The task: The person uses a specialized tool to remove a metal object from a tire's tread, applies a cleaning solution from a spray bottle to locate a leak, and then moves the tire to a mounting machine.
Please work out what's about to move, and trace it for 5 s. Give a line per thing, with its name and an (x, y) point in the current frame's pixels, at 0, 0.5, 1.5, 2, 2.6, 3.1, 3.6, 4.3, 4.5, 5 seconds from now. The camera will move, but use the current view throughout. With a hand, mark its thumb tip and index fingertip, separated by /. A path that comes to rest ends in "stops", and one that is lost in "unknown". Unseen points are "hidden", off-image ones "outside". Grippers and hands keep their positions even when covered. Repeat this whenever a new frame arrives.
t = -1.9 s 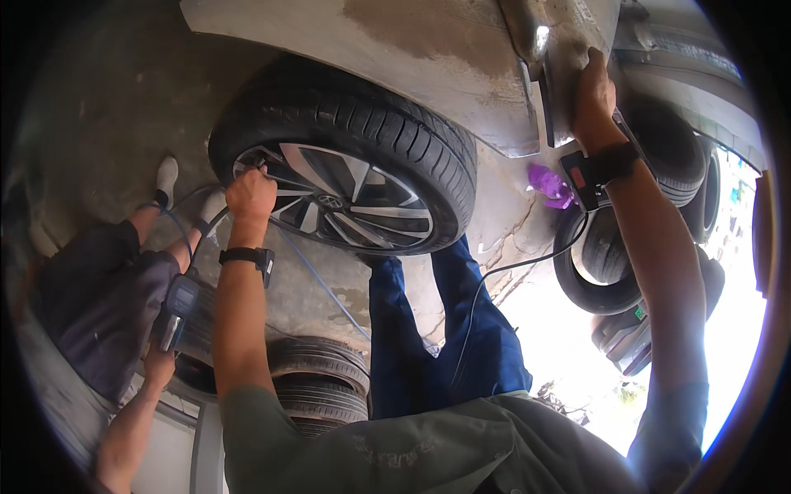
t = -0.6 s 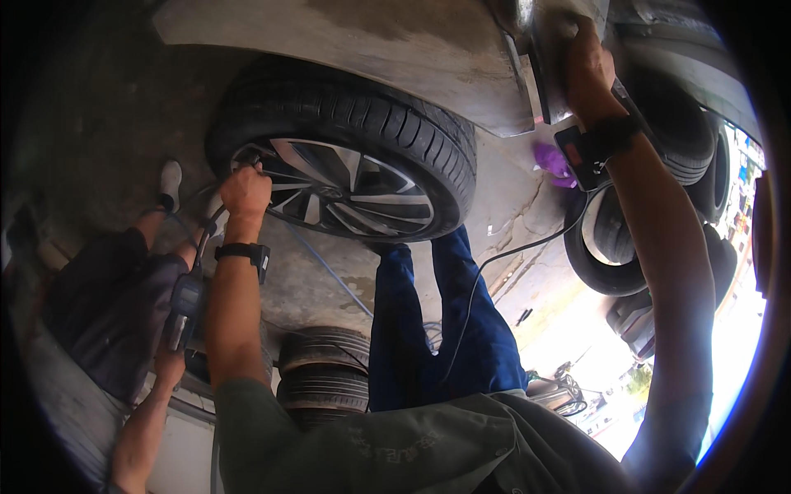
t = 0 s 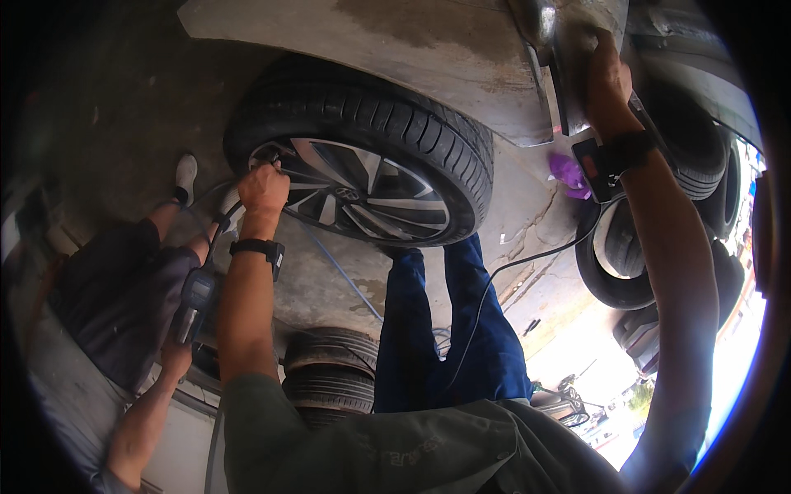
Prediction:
right hand: (603, 30)/(595, 58) (608, 30)/(593, 59) (604, 30)/(601, 60) (600, 25)/(591, 54) (603, 29)/(599, 58) (605, 31)/(599, 59) (604, 30)/(595, 58) (601, 27)/(589, 37) (604, 25)/(589, 38) (604, 27)/(597, 46)

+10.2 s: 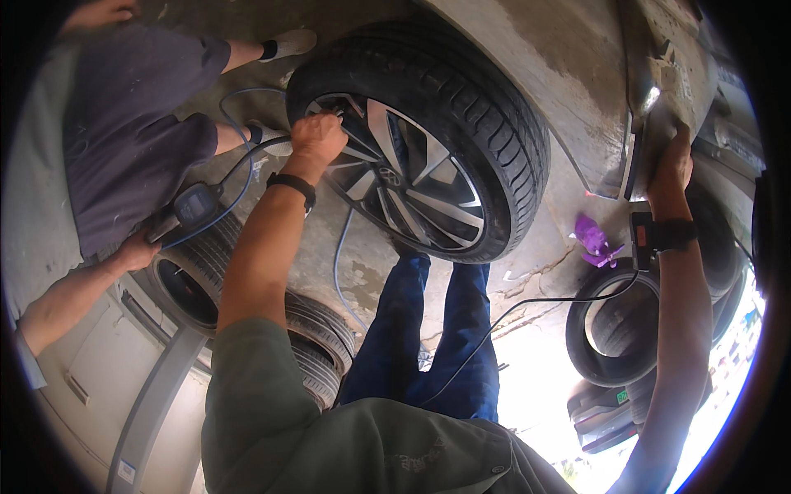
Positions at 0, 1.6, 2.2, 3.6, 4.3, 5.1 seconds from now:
left hand: (337, 121)/(330, 124) (343, 122)/(335, 125) (344, 123)/(337, 126) (333, 121)/(323, 126) (332, 119)/(321, 125) (328, 117)/(314, 123)

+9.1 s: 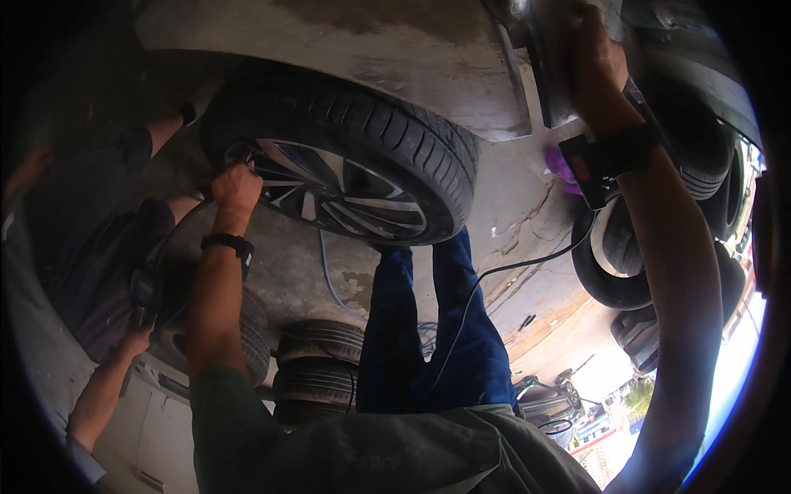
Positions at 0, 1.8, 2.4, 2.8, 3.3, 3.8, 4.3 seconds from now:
right hand: (596, 10)/(601, 47) (595, 7)/(599, 45) (591, 16)/(591, 25) (590, 15)/(595, 30) (593, 9)/(604, 46) (589, 7)/(592, 43) (597, 6)/(596, 43)

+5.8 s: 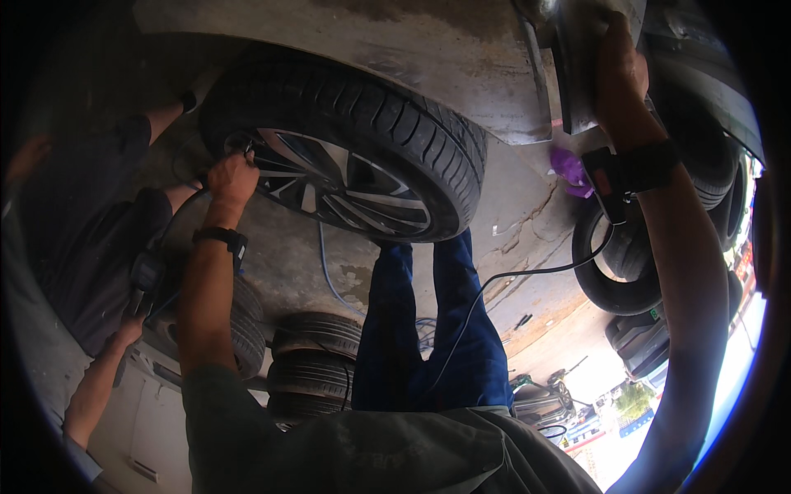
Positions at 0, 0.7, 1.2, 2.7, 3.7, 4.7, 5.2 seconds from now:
left hand: (250, 152)/(240, 158) (253, 152)/(245, 158) (258, 151)/(251, 161) (256, 151)/(249, 161) (262, 316)/(257, 309) (520, 135)/(521, 127) (515, 151)/(521, 140)
right hand: (620, 9)/(610, 44) (613, 15)/(594, 33) (618, 12)/(601, 39) (614, 17)/(605, 40) (589, 4)/(585, 46) (563, 43)/(556, 43) outside

